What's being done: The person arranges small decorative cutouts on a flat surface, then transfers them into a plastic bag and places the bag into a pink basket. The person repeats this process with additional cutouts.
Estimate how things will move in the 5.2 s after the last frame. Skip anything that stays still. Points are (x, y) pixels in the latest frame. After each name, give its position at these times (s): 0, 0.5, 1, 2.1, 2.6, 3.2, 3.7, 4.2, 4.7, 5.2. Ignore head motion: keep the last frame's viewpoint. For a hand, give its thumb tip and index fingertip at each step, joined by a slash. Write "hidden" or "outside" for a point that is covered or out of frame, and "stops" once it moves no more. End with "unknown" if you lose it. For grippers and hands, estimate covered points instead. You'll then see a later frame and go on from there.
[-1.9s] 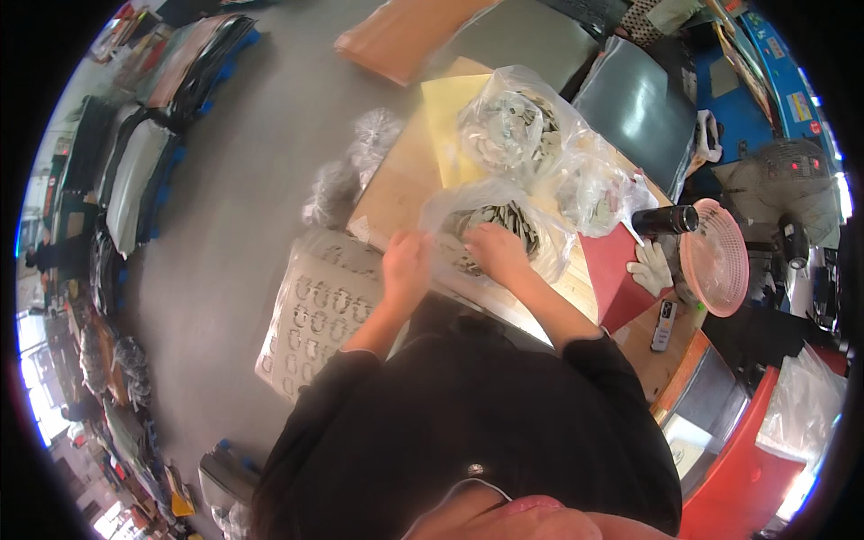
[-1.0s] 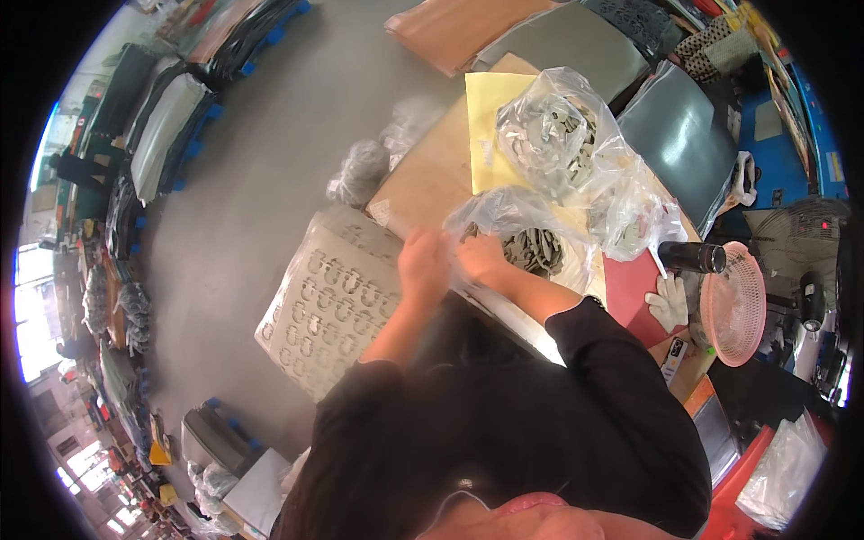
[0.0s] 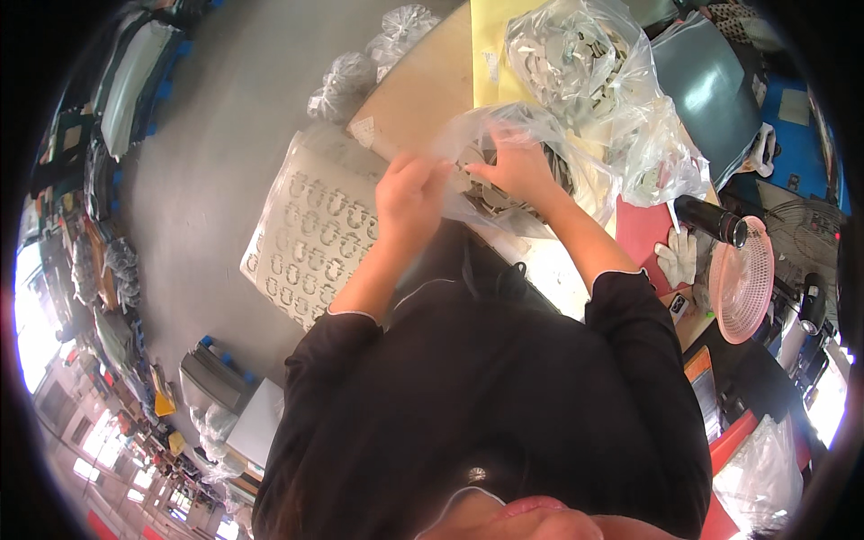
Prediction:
clear plastic bag of dark cutouts: (510, 175) (512, 160) (506, 169) (527, 166) (523, 156) (525, 159) (521, 156) (520, 157) (519, 159) (537, 163)
left hand: (446, 162)/(442, 165) (433, 123)/(437, 130) (407, 139)/(411, 137) (480, 131)/(449, 114) (511, 106)/(508, 107) (498, 92)/(499, 102) (491, 91)/(495, 97) (496, 89)/(495, 97) (488, 88)/(488, 98) (521, 144)/(518, 105)
right hand: (466, 177)/(479, 133) (463, 162)/(464, 140) (484, 141)/(481, 120) (522, 173)/(527, 152) (531, 127)/(530, 111) (527, 121)/(535, 110) (517, 123)/(521, 105) (517, 128)/(520, 112) (529, 146)/(540, 146) (547, 182)/(560, 160)

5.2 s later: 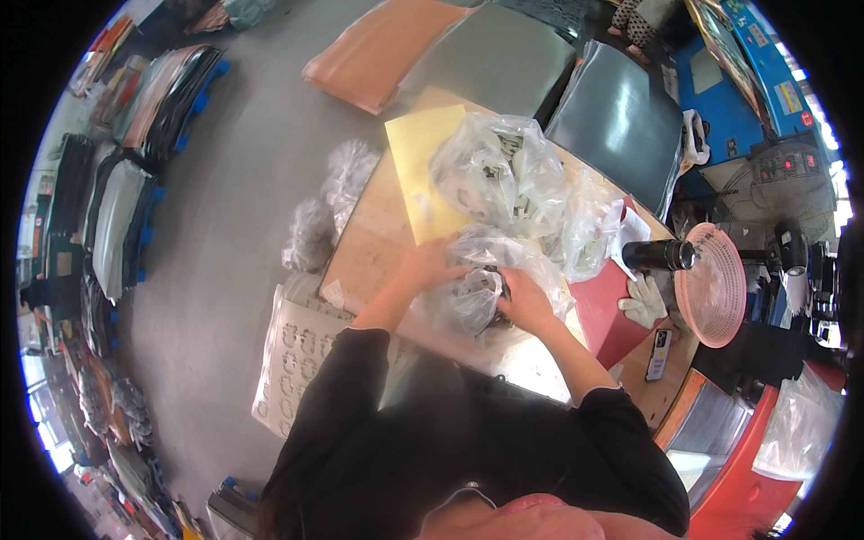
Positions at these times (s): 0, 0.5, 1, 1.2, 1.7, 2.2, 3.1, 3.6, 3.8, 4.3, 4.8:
clear plastic bag of dark cutouts: (483, 283) (484, 282) (489, 295) (476, 297) (447, 297) (417, 291) (428, 290) (427, 286) (424, 287) (422, 288) (432, 283)
left hand: (466, 272)/(455, 234) (488, 343)/(510, 309) (412, 322)/(419, 330) (362, 330)/(368, 334) (398, 352)/(387, 347) (465, 356)/(471, 351) (415, 247)/(456, 256) (445, 259)/(456, 259) (442, 265)/(454, 261) (405, 296)/(389, 285) (387, 247)/(380, 227)
right hand: (495, 299)/(502, 274) (546, 310)/(569, 283) (542, 274)/(539, 271) (561, 270)/(557, 264) (500, 280)/(499, 272) (410, 237)/(419, 214) (465, 271)/(457, 269) (444, 297)/(442, 283) (457, 285)/(450, 285) (471, 280)/(469, 273) (519, 221)/(518, 213)

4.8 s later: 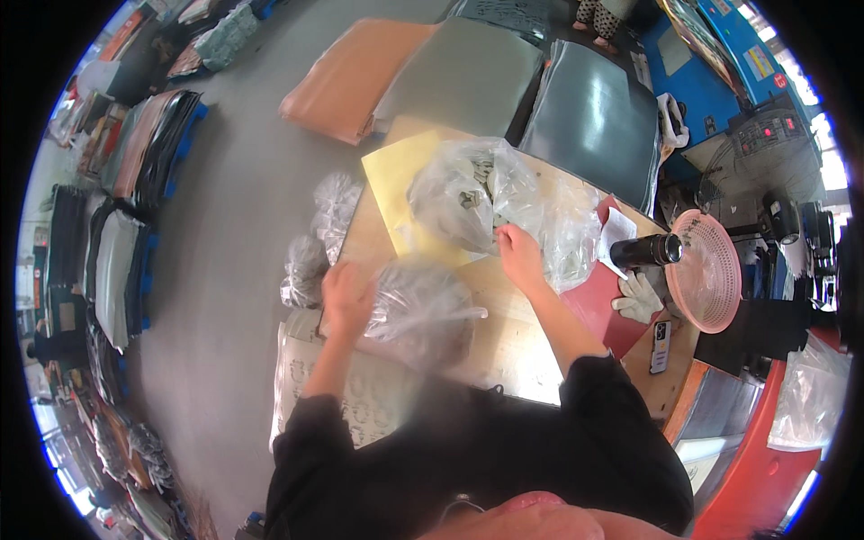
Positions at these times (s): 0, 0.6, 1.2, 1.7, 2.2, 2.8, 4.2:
clear plastic bag of pale cutouts: (475, 194) (478, 205) (479, 199) (478, 196) (485, 196) (499, 191) (447, 235)
left hand: (376, 283)/(367, 265) (448, 258)/(441, 255) (439, 239)/(431, 214) (441, 236)/(433, 212) (449, 234)/(439, 208) (443, 230)/(437, 207) (402, 240)/(394, 216)
right hand: (501, 240)/(500, 231) (502, 213)/(510, 200) (465, 175)/(477, 163) (475, 165)/(475, 168) (484, 162)/(486, 168) (551, 392)/(554, 390) (504, 237)/(529, 201)

